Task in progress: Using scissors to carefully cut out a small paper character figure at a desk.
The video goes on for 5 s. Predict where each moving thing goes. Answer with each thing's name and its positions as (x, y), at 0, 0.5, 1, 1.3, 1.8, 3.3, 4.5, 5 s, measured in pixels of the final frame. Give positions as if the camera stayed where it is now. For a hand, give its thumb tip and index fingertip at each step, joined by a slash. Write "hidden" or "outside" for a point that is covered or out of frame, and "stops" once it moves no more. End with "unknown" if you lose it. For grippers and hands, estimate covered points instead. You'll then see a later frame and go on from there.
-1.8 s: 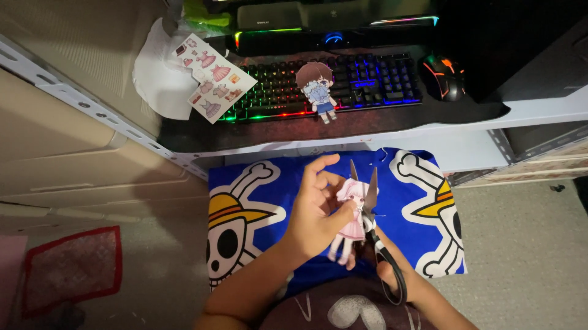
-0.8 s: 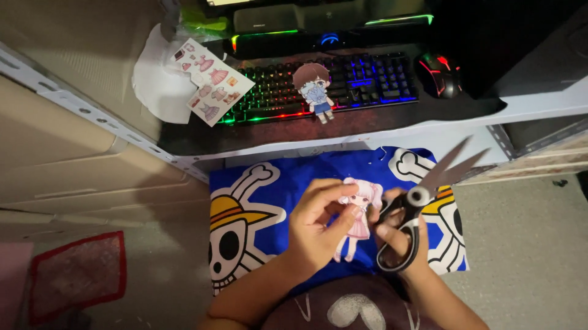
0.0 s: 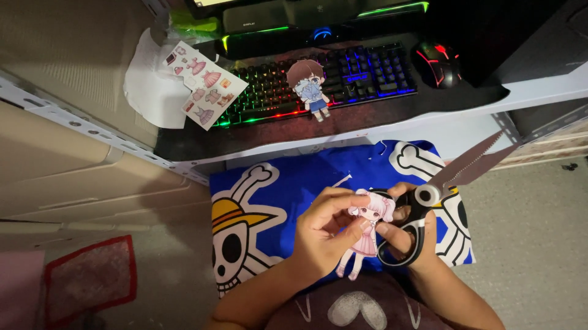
black and white scissors: (426, 195) (424, 200) (410, 200) (410, 201) (413, 206) (385, 206) (373, 213) (367, 219)
left hand: (367, 223)/(366, 202) (367, 222)/(366, 202) (366, 218)/(356, 181) (367, 217)/(357, 183) (367, 216)/(360, 190) (352, 212)/(356, 194) (355, 209)/(358, 199) (353, 210)/(350, 201)
right hand: (379, 225)/(391, 194) (375, 221)/(391, 195) (370, 225)/(383, 198) (371, 226)/(385, 198) (373, 228)/(388, 200) (372, 246)/(367, 199) (370, 280)/(350, 238) (357, 279)/(341, 255)

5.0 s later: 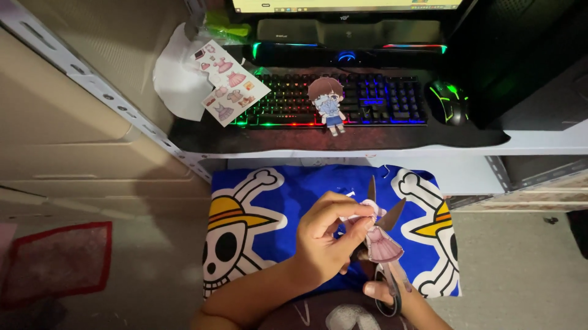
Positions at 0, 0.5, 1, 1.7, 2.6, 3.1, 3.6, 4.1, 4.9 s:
black and white scissors: (377, 233) (375, 235) (374, 234) (374, 234) (373, 233) (369, 233) (373, 231) (406, 213) (412, 205)
paper girl cutout in pink dress: (380, 239) (378, 240) (376, 239) (377, 237) (378, 237) (377, 237) (377, 235) (368, 238) (357, 235)
left hand: (369, 221)/(369, 212) (366, 221)/(365, 211) (366, 220)/(363, 210) (365, 218)/(365, 208) (365, 219)/(364, 208) (365, 218)/(364, 209) (363, 218)/(364, 208) (364, 222)/(362, 189) (349, 219)/(357, 198)
right hand: (363, 288)/(346, 265) (356, 277)/(364, 219) (354, 276)/(358, 219) (352, 270)/(342, 243) (350, 267)/(340, 264) (349, 267)/(341, 263) (354, 273)/(339, 262) (385, 244)/(385, 215) (373, 227)/(391, 202)

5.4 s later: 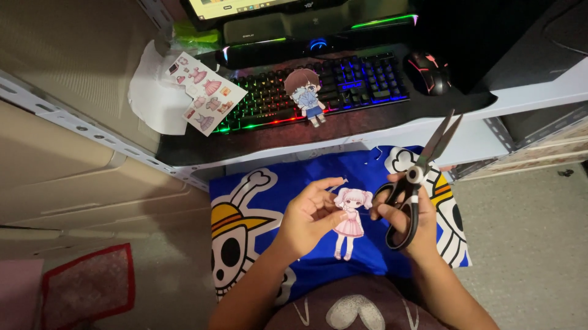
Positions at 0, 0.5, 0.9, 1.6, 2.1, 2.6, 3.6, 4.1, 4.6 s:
black and white scissors: (414, 175) (406, 176) (391, 189) (379, 265) (358, 227) (359, 225) (359, 226) stops
paper girl cutout in pink dress: (350, 218) (350, 217) (356, 219) (339, 184) (361, 204) (364, 204) (364, 203) (362, 203) (359, 198)
left hand: (349, 216)/(342, 179) (348, 214)/(342, 182) (354, 214)/(347, 180) (323, 187)/(323, 170) (340, 203)/(342, 190) (344, 208)/(343, 193) (344, 206)/(344, 192) (343, 208)/(340, 191) (342, 203)/(335, 187)
right hand: (377, 206)/(389, 176) (370, 211)/(381, 182) (361, 222)/(371, 191) (408, 298)/(368, 270) (377, 269)/(339, 226) (381, 269)/(340, 231) (382, 266)/(341, 234) (384, 270)/(344, 237) (391, 269)/(337, 241)

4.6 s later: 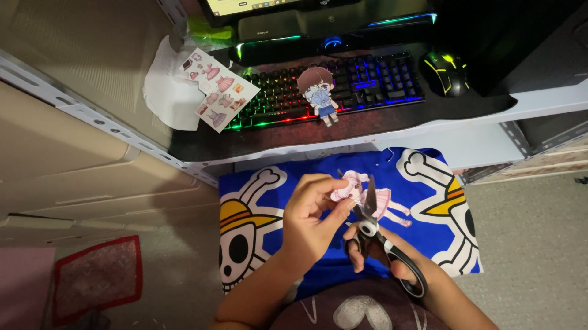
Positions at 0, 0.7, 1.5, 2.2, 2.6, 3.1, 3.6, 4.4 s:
right hand: (400, 268)/(344, 238) (384, 265)/(348, 230) (388, 269)/(349, 232) (396, 269)/(346, 234) (394, 268)/(346, 235) (391, 268)/(349, 234) (397, 265)/(347, 237) (394, 269)/(351, 234)

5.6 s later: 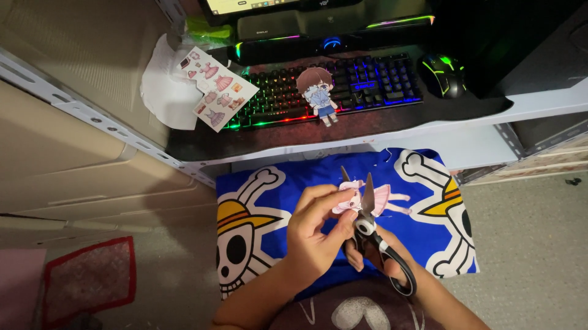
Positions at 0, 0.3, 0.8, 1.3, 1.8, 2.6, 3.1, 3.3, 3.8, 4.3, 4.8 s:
paper girl cutout in pink dress: (369, 198) (370, 198) (368, 197) (368, 195) (369, 196) (372, 203) (371, 205) (371, 205) (378, 202) (377, 201) (377, 208)
right hand: (393, 267)/(342, 227) (395, 267)/(341, 225) (393, 267)/(341, 219) (389, 268)/(341, 221) (390, 267)/(342, 223) (391, 268)/(345, 235) (391, 269)/(346, 237) (391, 268)/(347, 236) (387, 275)/(343, 222) stops

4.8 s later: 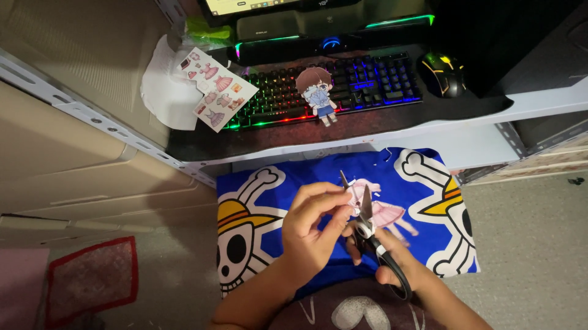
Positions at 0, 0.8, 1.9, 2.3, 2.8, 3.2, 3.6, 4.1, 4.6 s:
paper girl cutout in pink dress: (376, 208) (372, 205) (359, 189) (356, 196) (357, 199) (361, 198) (364, 201) (365, 204) (366, 207)
left hand: (348, 208)/(349, 198) (348, 205)/(349, 193) (338, 197)/(340, 184) (336, 197)/(323, 197) (339, 201)/(325, 201) (344, 202)/(343, 195) (342, 202)/(334, 200) (343, 202)/(335, 199) (342, 202)/(338, 208)

